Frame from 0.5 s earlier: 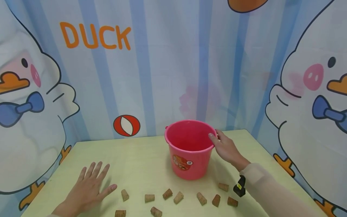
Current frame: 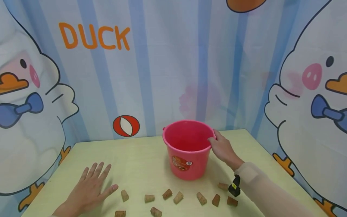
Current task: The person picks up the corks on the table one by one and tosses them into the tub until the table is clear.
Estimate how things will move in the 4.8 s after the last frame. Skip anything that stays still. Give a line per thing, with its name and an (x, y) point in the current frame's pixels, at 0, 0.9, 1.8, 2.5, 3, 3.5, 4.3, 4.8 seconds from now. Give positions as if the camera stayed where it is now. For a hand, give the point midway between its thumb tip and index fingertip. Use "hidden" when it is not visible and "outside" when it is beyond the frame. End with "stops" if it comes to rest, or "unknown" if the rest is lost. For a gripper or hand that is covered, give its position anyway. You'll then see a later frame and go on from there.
pink plastic bucket: (189, 150) (182, 153) (176, 153) (174, 155) stops
light tan cork: (125, 195) (125, 195) (125, 195) (125, 195) (125, 195) (125, 193) (125, 194) (128, 188)
left hand: (119, 171) (122, 172) (126, 175) (131, 178) (130, 184) (130, 188) (130, 189) (132, 185)
right hand: (206, 130) (200, 130) (194, 129) stops

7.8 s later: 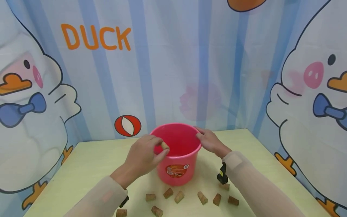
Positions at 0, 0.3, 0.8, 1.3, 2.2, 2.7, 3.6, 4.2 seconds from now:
left hand: (166, 147) (168, 145) (170, 144) (172, 141) (157, 145) (149, 152) (141, 167) (135, 181)

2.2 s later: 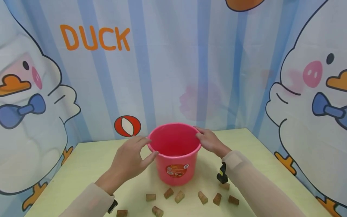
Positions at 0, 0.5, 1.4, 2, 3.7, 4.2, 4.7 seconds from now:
brown cork: (122, 213) (122, 213) (122, 213) (122, 213) (123, 211) (124, 210) (128, 204)
left hand: (156, 145) (149, 152) (141, 167) (135, 181) (128, 210) (129, 206) (133, 201)

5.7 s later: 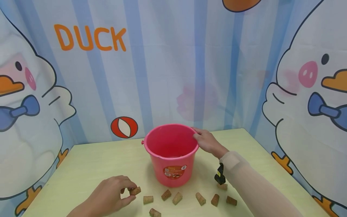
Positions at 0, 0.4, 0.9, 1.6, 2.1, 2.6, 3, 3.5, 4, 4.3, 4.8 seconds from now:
brown cork: (136, 191) (141, 184) (146, 172) (154, 159) (162, 150) (165, 146) (168, 146) hidden hidden hidden hidden
left hand: (139, 189) (144, 182) (150, 170) (157, 158) (164, 149) (167, 146) (169, 146) (167, 144) (159, 144) (155, 147) (146, 156)

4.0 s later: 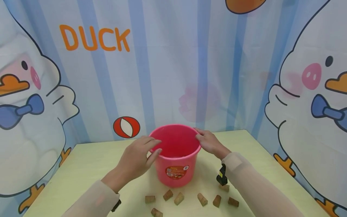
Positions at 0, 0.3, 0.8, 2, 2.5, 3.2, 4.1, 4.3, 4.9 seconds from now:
left hand: (162, 144) (158, 147) (148, 155) (147, 178) (151, 184) (154, 190) (152, 193) (150, 194) (152, 192)

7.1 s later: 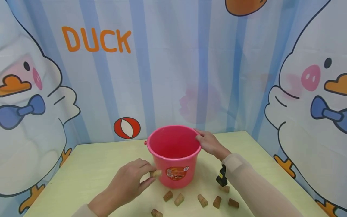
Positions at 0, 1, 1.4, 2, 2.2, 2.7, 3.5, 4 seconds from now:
light tan cork: (156, 173) (163, 158) (165, 152) (169, 148) (170, 147) hidden hidden hidden
left hand: (158, 171) (163, 157) (165, 151) (169, 147) (169, 147) (171, 145) (167, 149) (164, 153)

